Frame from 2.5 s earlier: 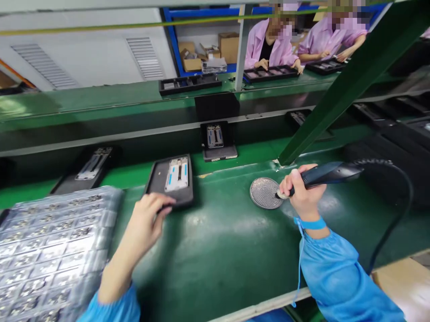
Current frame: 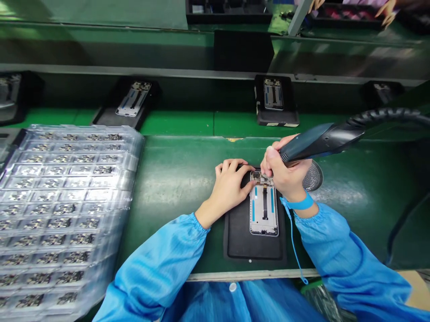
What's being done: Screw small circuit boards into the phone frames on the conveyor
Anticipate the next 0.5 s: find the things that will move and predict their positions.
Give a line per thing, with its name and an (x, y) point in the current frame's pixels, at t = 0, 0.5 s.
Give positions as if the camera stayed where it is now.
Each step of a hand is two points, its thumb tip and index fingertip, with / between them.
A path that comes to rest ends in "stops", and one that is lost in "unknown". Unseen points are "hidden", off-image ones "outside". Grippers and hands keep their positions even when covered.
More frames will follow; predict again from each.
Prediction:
dark electric screwdriver: (316, 143) (415, 173)
black tray with phone frame: (255, 216) (241, 196)
left hand: (254, 182)/(254, 173) (241, 170)/(246, 157)
right hand: (267, 149)/(276, 152) (361, 158)/(367, 165)

